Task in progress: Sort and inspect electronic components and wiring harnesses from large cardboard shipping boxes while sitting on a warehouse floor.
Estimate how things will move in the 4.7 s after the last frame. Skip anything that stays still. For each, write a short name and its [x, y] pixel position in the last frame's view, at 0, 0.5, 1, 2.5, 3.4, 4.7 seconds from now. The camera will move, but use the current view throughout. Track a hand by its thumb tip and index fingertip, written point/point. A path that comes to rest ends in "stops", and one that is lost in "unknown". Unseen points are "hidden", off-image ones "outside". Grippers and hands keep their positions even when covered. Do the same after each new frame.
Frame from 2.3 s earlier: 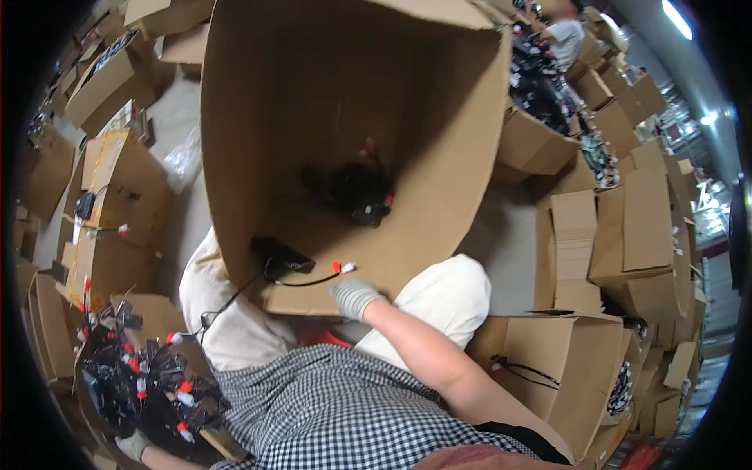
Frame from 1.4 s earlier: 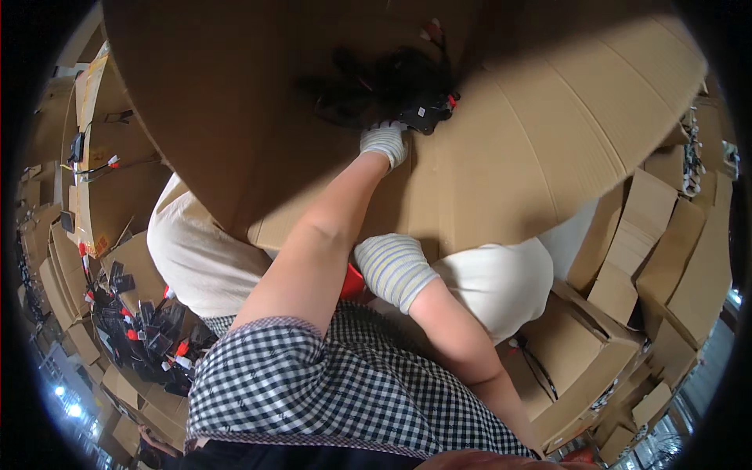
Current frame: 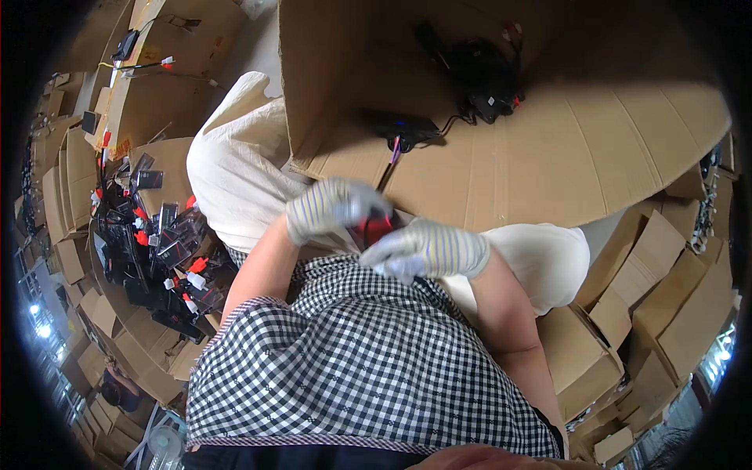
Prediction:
large open cardboard box: [482, 100] [482, 100] [482, 100] [527, 55] [520, 37] [435, 153]
black display unit with cable: [399, 127] [400, 122] [110, 167] hidden hidden hidden
bunch of black wired display units: [484, 80] [484, 80] [484, 80] [473, 82] [469, 59] [376, 135]
test cable with white plug: [397, 270] [389, 277] [410, 207] hidden hidden [377, 256]
left hand: [377, 217]/[383, 209] [380, 120]/[380, 118] [122, 207]/[121, 199] [509, 51]/[496, 47] [429, 59]/[432, 68] [361, 256]/[356, 237]
right hand: [388, 272]/[373, 267] [391, 278]/[375, 282] [410, 209]/[404, 187] [467, 209]/[460, 186] [449, 216]/[440, 180] [393, 264]/[382, 238]

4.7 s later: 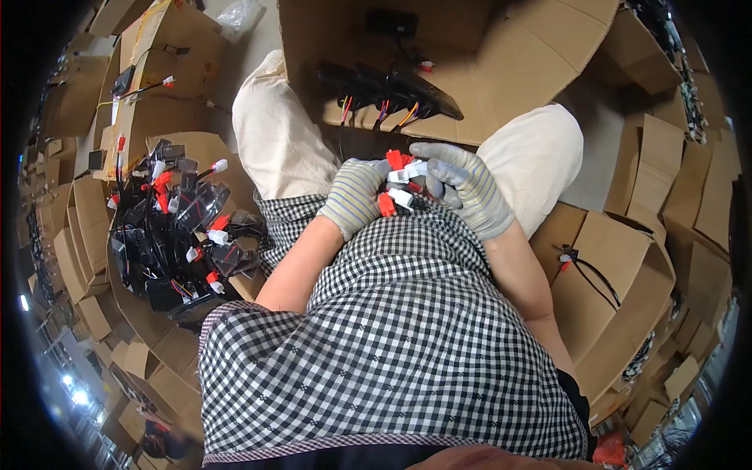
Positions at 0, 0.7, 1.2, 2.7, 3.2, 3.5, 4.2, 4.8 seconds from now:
test cable with white plug: [417, 169] [412, 181] [420, 169] [403, 190] [403, 186] [420, 159] [406, 184] [400, 187]
left hand: [400, 194]/[392, 178] [382, 197]/[391, 161] [382, 199]/[388, 172] [391, 208]/[397, 188] [386, 207]/[391, 189] [394, 192]/[397, 174] [394, 200]/[389, 183] [384, 204]/[383, 196]
right hand: [434, 168]/[417, 155] [421, 172]/[399, 167] [434, 163]/[417, 145] [411, 187]/[393, 167] [409, 183]/[391, 170] [427, 157]/[412, 144] [415, 187]/[403, 168] [411, 186]/[396, 172]

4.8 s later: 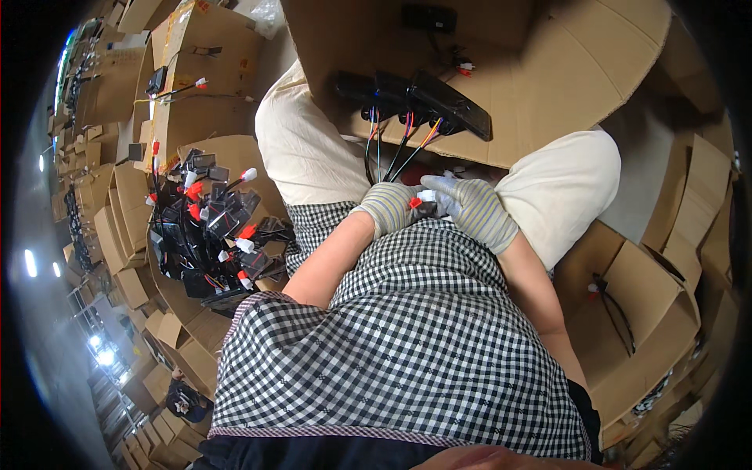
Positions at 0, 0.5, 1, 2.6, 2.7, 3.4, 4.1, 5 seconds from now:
bunch of black wired display units: [411, 103] [416, 103] [418, 110] [455, 95] [456, 97] [447, 95] [443, 108] [473, 121]
black display unit with cable: [429, 19] [429, 19] [429, 19] [450, 66] [448, 70] [448, 65] [437, 81] [482, 90]
test cable with white plug: [430, 196] [442, 188] [491, 47] [515, 144] [517, 141] [461, 162] [455, 199] [496, 196]
left hand: [417, 208]/[417, 199] [435, 217]/[426, 193] [430, 223]/[438, 209] [429, 170]/[441, 150] [420, 159]/[437, 146] [423, 161]/[429, 154] [437, 213]/[438, 201] [464, 215]/[466, 205]
right hand: [440, 196]/[427, 181] [458, 180]/[452, 163] [493, 57]/[486, 44] [496, 167]/[483, 152] [509, 162]/[493, 145] [483, 162]/[462, 145] [460, 207]/[455, 203] [478, 205]/[476, 204]

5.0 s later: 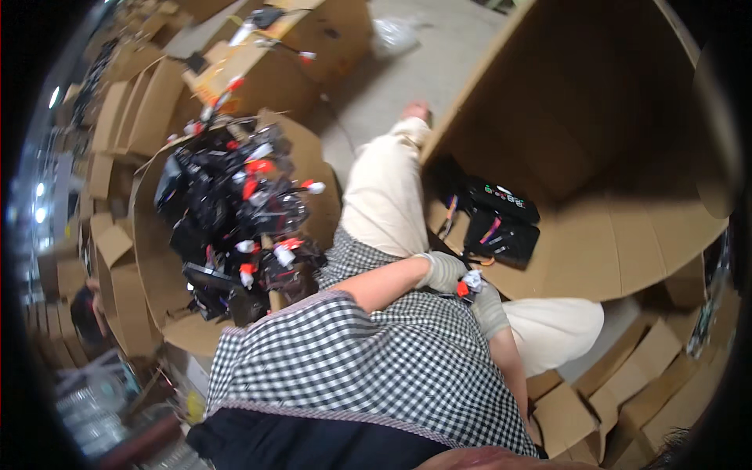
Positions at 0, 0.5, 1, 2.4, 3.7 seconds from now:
bunch of black wired display units: [491, 223] [461, 211] [199, 251] [226, 244] [226, 244]
test cable with white plug: [477, 286] [475, 251] [478, 241] [520, 231] [467, 201]
left hand: [454, 292]/[456, 285] [502, 188]/[517, 152] [61, 234]/[58, 216] [258, 204]/[231, 184] [294, 212]/[266, 187]
right hand: [461, 287]/[458, 285] [477, 253]/[475, 245] [484, 239]/[480, 230] [525, 235]/[528, 219] [474, 205]/[468, 194]

